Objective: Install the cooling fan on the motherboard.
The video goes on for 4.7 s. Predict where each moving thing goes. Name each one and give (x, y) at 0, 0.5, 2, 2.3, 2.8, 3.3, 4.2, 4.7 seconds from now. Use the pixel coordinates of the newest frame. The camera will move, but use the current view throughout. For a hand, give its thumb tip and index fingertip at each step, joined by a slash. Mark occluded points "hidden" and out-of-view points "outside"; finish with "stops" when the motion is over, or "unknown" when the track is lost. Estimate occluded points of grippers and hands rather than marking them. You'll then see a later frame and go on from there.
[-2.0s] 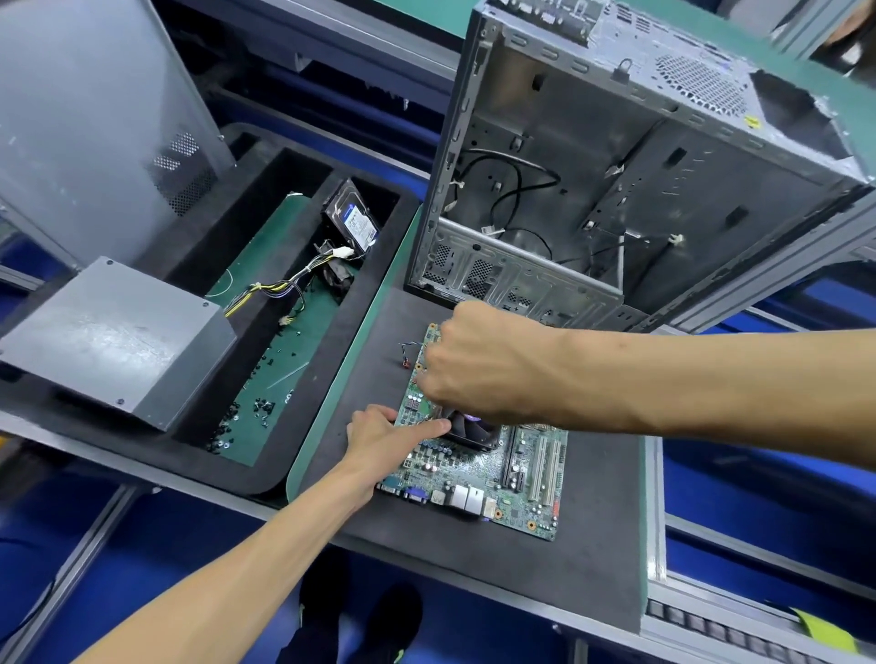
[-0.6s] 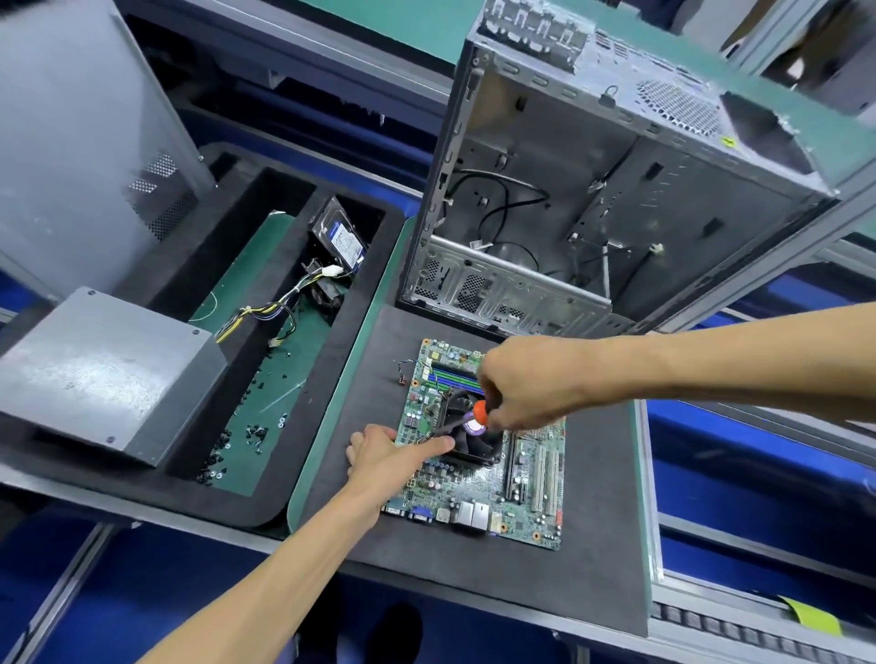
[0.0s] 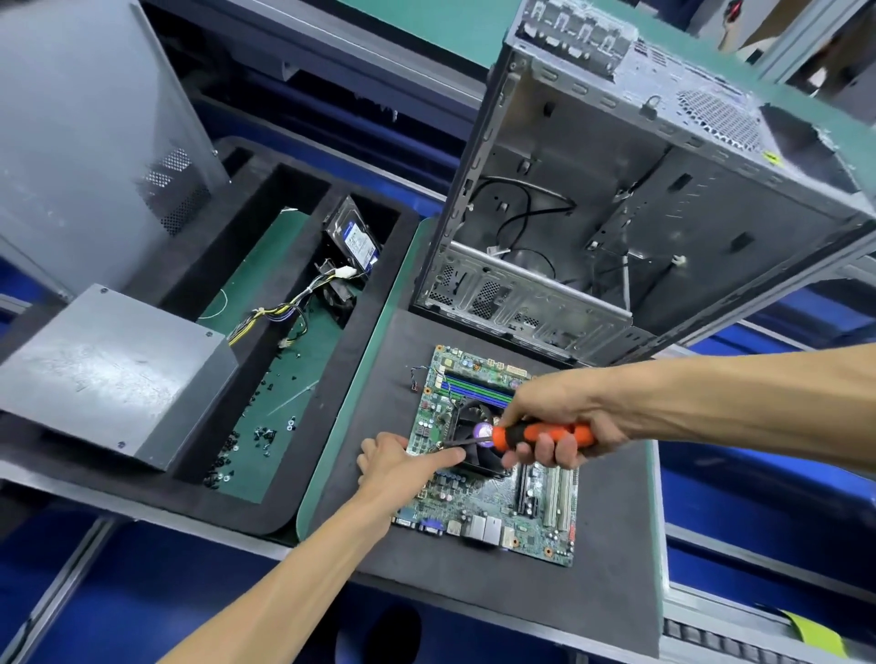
orange and black screwdriver: (515, 435) hidden (523, 417) (530, 379) (522, 390) (527, 391) (478, 383) (487, 369)
left hand: (463, 447)/(407, 438) (462, 450)/(409, 442) (467, 444)/(409, 437) (468, 417)/(445, 386) (465, 397)/(445, 384) (452, 421)/(454, 395) (457, 425)/(425, 378) (468, 447)/(435, 382)
right hand: (499, 429)/(508, 458) (506, 421)/(518, 419) (507, 410)/(525, 436) (520, 378)/(550, 383) (514, 384)/(537, 392) (518, 389)/(539, 393) (503, 354)/(518, 357) (505, 381)/(518, 373)

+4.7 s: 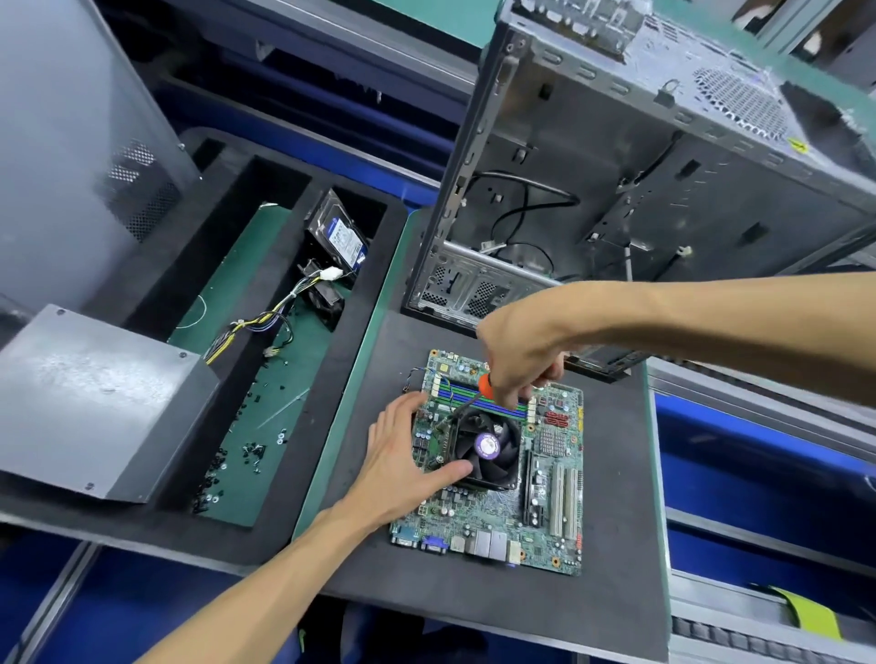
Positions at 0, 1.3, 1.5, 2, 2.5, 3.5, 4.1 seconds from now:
orange and black screwdriver: (486, 386) (498, 383) (482, 386) (513, 389) (506, 392) (609, 464) (614, 476)
left hand: (467, 464)/(430, 393) (468, 464)/(438, 406) (467, 463)/(437, 404) (467, 464)/(437, 409) (468, 464)/(437, 409) (515, 497)/(512, 410) (517, 493)/(511, 411)
right hand: (506, 398)/(520, 392) (493, 377)/(515, 378) (494, 368)/(501, 365) (499, 403)/(521, 400) (499, 383)/(519, 392) (607, 469)/(605, 453) (609, 476)/(610, 465)

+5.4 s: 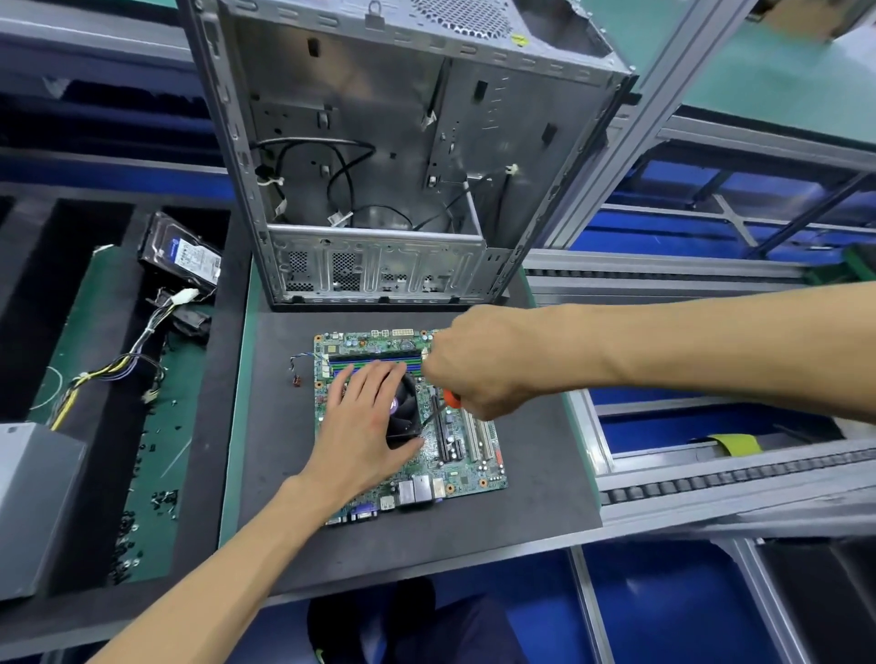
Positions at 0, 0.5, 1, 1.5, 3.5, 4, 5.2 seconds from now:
orange and black screwdriver: (452, 398) (464, 402) (489, 405) (479, 401) (480, 403) (464, 365) (461, 381)
left hand: (421, 438)/(399, 371) (423, 439)/(400, 371) (424, 437)/(401, 371) (423, 438)/(400, 372) (411, 409)/(414, 364) (508, 378)/(459, 344) (481, 403)/(490, 388)
right hand: (461, 377)/(465, 374) (479, 385)/(485, 386) (483, 423)/(502, 415) (471, 403)/(482, 410) (473, 396)/(475, 413) (437, 371)/(439, 391) (432, 403)/(452, 398)

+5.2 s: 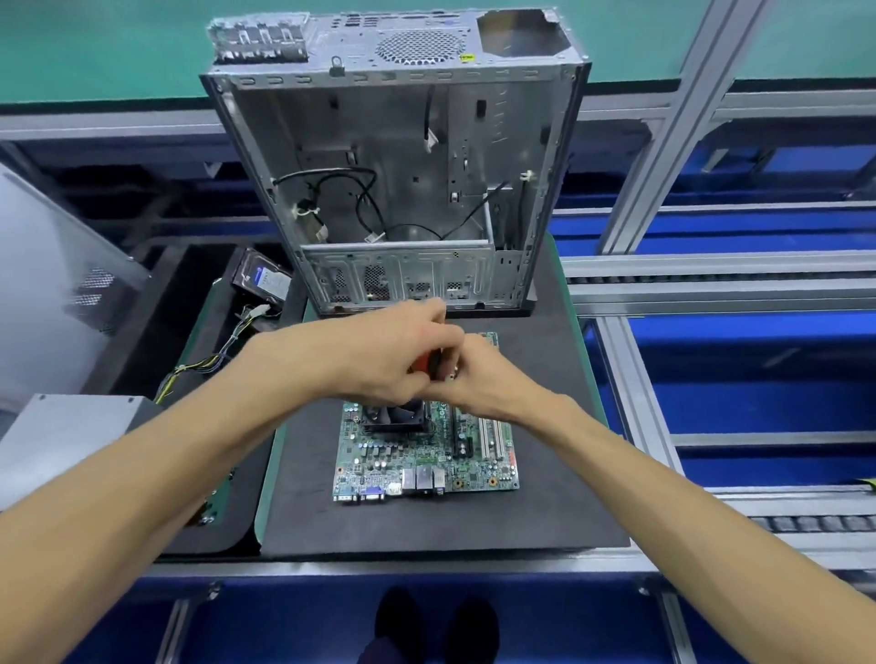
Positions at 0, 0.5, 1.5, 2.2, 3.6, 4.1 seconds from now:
left hand: (437, 383)/(444, 368) (453, 380)/(457, 358) (438, 331)/(415, 319) (447, 341)/(410, 326) (423, 386)/(441, 365) (459, 356)/(425, 328)
right hand: (406, 386)/(429, 384) (417, 382)/(428, 375) (392, 382)/(400, 394) (391, 385)/(398, 390) (402, 385)/(412, 387) (405, 387)/(405, 402)

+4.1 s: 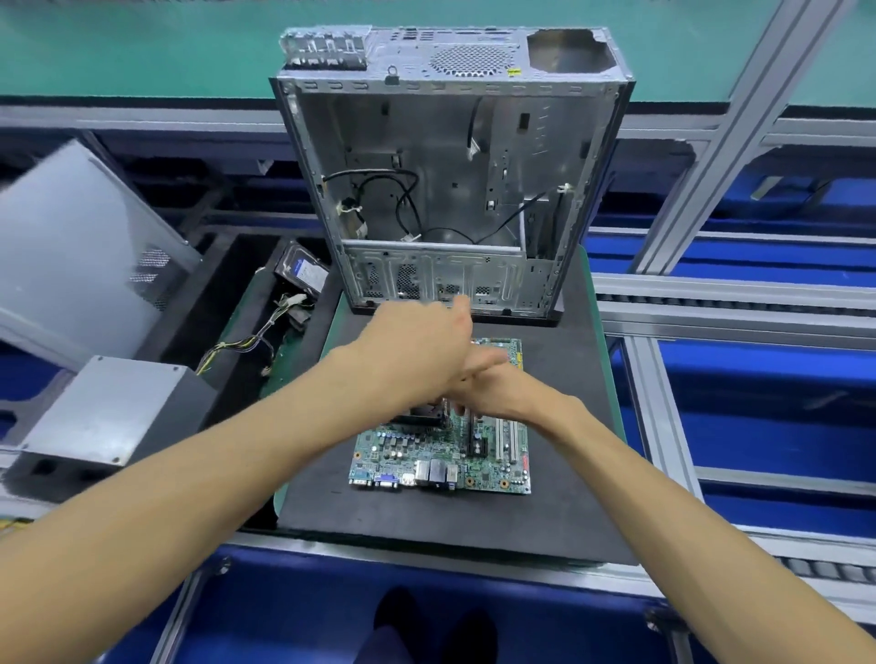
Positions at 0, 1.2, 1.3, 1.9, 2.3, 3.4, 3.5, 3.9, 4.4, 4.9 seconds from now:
orange and black screwdriver: hidden (451, 358) (447, 334) (429, 327) (434, 327) (451, 330) stops
left hand: (482, 353)/(452, 324) (455, 357)/(464, 336) (459, 317)/(457, 301) (442, 285)/(410, 291) (452, 282)/(418, 286) (466, 310)/(460, 293) (469, 323)/(473, 301) (445, 314)/(457, 299) (464, 321)/(459, 292) (456, 322)/(469, 309)
right hand: (428, 379)/(427, 394) (425, 377)/(432, 384) (434, 355)/(435, 351) (448, 359)/(441, 352) (445, 358)/(445, 357) (445, 331)/(452, 323) (447, 332)/(460, 332) (435, 324)/(447, 323) (435, 330)/(449, 333) (439, 329)/(451, 329)

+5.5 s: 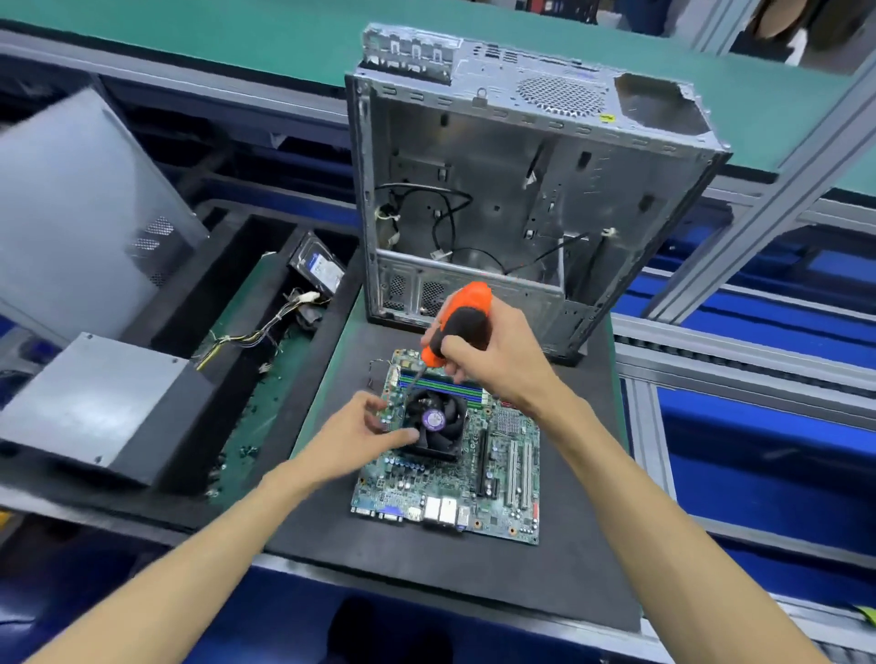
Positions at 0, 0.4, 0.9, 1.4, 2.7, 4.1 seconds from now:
orange and black screwdriver: (439, 348) (420, 371) (413, 376) (413, 378) (390, 391) (376, 396)
left hand: (418, 433)/(387, 411) (413, 436)/(392, 428) (411, 437)/(394, 432) (411, 435)/(394, 431) (413, 437)/(393, 434) (413, 439)/(394, 442)
right hand: (449, 346)/(442, 332) (426, 367)/(418, 356) (420, 369)/(409, 356) (421, 372)/(409, 358) (391, 379)/(391, 350) (371, 353)/(397, 354)

